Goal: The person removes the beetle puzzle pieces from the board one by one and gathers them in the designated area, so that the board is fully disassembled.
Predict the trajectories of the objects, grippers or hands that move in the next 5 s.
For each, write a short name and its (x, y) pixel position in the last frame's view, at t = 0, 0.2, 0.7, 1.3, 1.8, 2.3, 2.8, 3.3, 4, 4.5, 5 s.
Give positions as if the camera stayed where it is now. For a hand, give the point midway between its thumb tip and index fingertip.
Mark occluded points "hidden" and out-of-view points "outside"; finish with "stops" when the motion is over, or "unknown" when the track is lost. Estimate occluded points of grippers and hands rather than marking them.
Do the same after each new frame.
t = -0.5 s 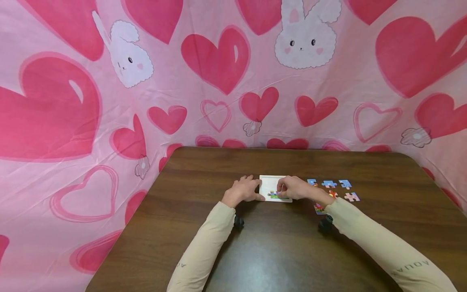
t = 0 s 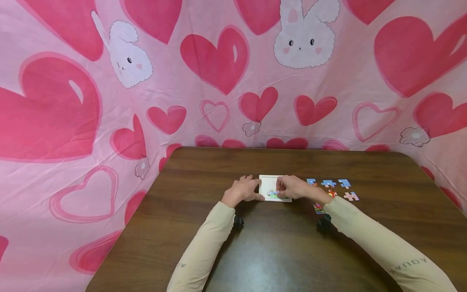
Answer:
green and red puzzle piece: (274, 195) (273, 195) (277, 191) (289, 195) (305, 196) (321, 202) (333, 208) (339, 209) stops
right hand: (279, 195) (279, 194) (281, 191) (297, 193) (310, 195) (324, 201) (336, 206) (342, 208) (334, 201) (313, 192) (299, 191)

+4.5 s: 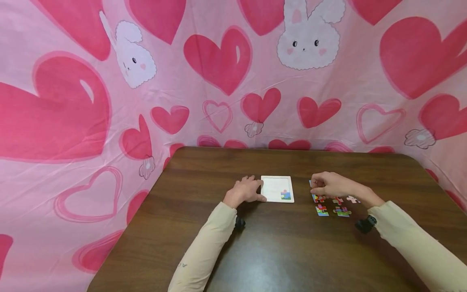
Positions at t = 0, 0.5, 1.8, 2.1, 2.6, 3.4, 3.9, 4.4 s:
blue and green corner puzzle piece: (286, 195) (286, 195) (285, 195) (286, 194) (295, 193) (322, 198) (345, 204) hidden
right hand: (315, 194) (301, 192) (288, 196) (289, 194) (298, 193) (327, 197) (348, 201) unknown

